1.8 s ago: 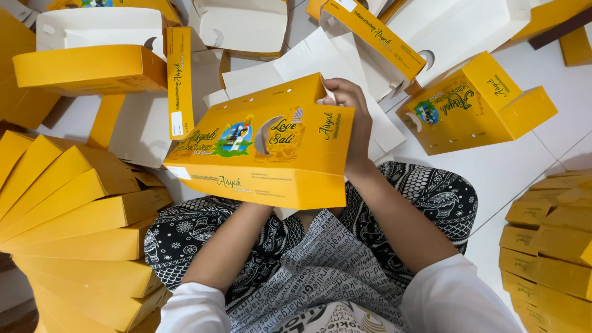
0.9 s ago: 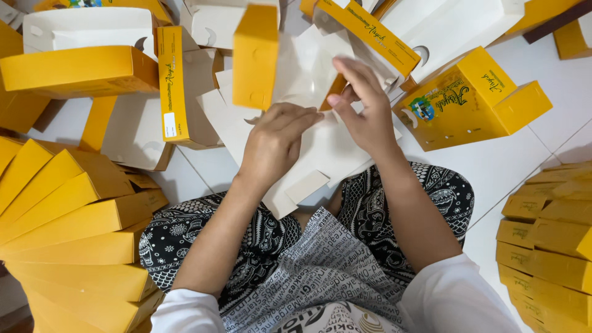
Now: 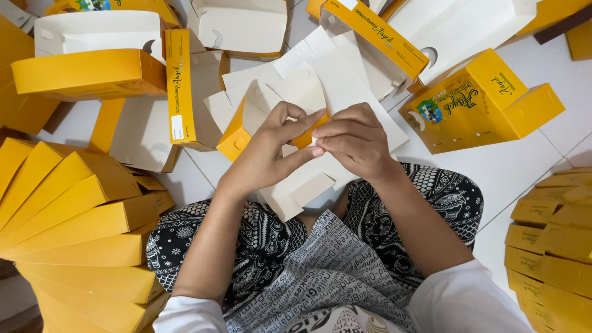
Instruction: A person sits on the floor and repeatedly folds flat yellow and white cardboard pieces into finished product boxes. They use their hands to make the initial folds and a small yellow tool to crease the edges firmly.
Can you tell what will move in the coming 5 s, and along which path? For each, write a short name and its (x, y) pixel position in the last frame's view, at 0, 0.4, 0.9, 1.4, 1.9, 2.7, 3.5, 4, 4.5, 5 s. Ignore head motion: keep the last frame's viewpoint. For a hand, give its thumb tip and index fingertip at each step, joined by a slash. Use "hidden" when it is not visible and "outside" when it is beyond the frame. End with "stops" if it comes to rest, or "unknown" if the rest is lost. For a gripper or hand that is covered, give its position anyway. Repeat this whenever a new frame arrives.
yellow and white cardboard box: (273, 113) (275, 114) (403, 22) (389, 36) stops
yellow and white cardboard box: (338, 79) (338, 79) (338, 79) (313, 119) (316, 104) (310, 105) (297, 107) (300, 113) (263, 111) (310, 116)
left hand: (322, 155)/(324, 115) (311, 134)/(316, 133) (340, 160)/(347, 151) (322, 189)/(321, 183) (306, 156)/(311, 155) (276, 123)/(277, 114) (299, 129)/(309, 108) (302, 137)/(315, 128) (204, 153)/(203, 149) (355, 227)/(358, 178)
right hand: (316, 139)/(318, 149) (322, 129)/(321, 94) (393, 50)/(396, 47) (354, 92)/(350, 81) (318, 158)/(312, 150) (337, 107)/(322, 113) (320, 128)/(319, 129) (317, 132)/(309, 145) (353, 151)/(348, 123) (363, 176)/(386, 118)

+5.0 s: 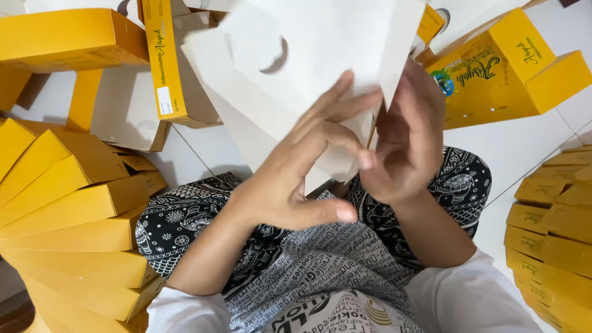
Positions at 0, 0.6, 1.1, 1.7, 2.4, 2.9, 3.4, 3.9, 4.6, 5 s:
yellow and white cardboard box: (310, 69) (281, 96) (263, 78) (255, 90) (267, 107) (258, 111) (248, 72) (271, 96) outside (269, 2)
left hand: (360, 216)/(365, 159) (325, 113)/(324, 109) (301, 80)/(308, 84) (311, 92)/(280, 52) (330, 96)/(333, 107) (331, 98)/(327, 84) (314, 73)/(315, 61) (313, 88)/(309, 76) (321, 133)/(331, 116) (297, 104)/(308, 86)
right hand: (370, 156)/(401, 86) (366, 63)/(371, 48) (326, 84)/(318, 80) (306, 108)/(315, 93) (355, 81)/(347, 77) (344, 87)/(343, 84) (331, 56)/(338, 60) (329, 81)/(325, 76) (386, 73)/outside (310, 117)/(349, 24)

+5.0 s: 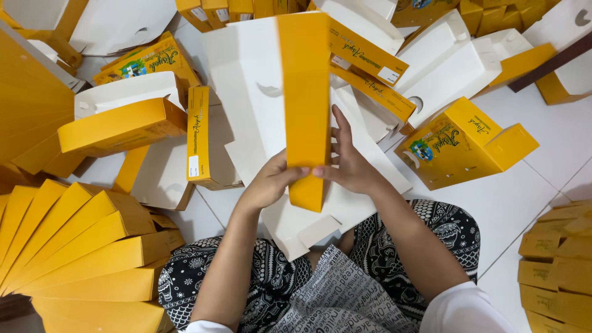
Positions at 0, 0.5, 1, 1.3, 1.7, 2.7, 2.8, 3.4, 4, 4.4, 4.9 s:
yellow and white cardboard box: (282, 102) (299, 110) (319, 114) (329, 121) (295, 102) (265, 170) (281, 176) (266, 171) (256, 166) (290, 123) (303, 132)
left hand: (302, 167)/(310, 154) (300, 169)/(309, 167) (311, 157)/(313, 155) (309, 158)/(316, 163) (296, 147)/(294, 150) (322, 160)/(313, 156) (322, 179)/(321, 174) (292, 188)/(308, 189) (289, 179)/(301, 173) (307, 168)/(308, 153) (305, 175)/(324, 168)
right hand: (312, 177)/(337, 113) (316, 161)/(316, 141) (319, 165)/(317, 163) (315, 165)/(314, 173) (330, 153)/(324, 149) (327, 150)/(330, 153) (327, 150)/(333, 147) (323, 150)/(327, 147) (326, 154)/(323, 146) (333, 146)/(335, 137) (340, 140)/(351, 121)

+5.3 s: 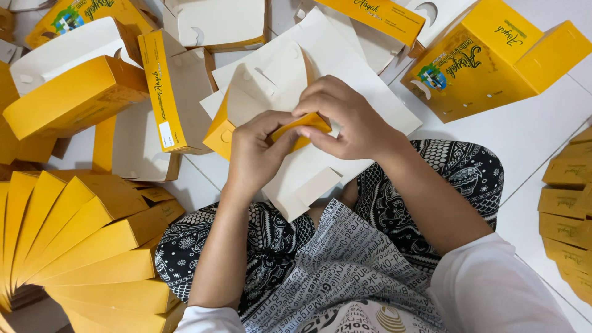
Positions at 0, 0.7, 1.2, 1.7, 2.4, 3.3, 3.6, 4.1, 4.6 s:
yellow and white cardboard box: (264, 102) (258, 99) (219, 69) (186, 61) stops
yellow and white cardboard box: (310, 162) (310, 162) (310, 162) (289, 109) (271, 107) (288, 102) (269, 119) (248, 80) (240, 99)
left hand: (302, 132)/(303, 125) (296, 126)/(297, 116) (203, 93)/(190, 78) (292, 157)/(295, 134) (292, 156)/(295, 133) (288, 134)/(298, 127) (265, 124)/(265, 128) (334, 163)/(333, 149) (296, 114)/(298, 101)
right hand: (305, 128)/(293, 122) (309, 110)/(298, 96) (304, 114)/(297, 107) (310, 202)/(293, 198) (316, 109)/(308, 106) (294, 126)/(294, 136) (314, 132)/(288, 136) (343, 108)/(363, 76) (307, 118)/(328, 74)

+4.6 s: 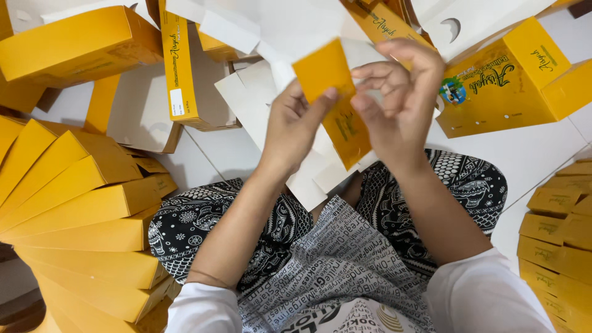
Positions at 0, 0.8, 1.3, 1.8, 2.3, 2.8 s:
yellow and white cardboard box: (310, 65) (296, 69) (307, 68) (327, 66) (325, 79) (304, 100)
left hand: (336, 98)/(340, 85) (300, 87)/(315, 86) (334, 107)/(315, 75) (285, 73)/(277, 60) (297, 76)/(281, 71) (347, 106)/(340, 97)
right hand: (363, 101)/(390, 59) (345, 93)/(329, 72) (326, 109)/(347, 91) (369, 100)/(348, 86) (364, 110)/(351, 112) (366, 87)/(362, 81)

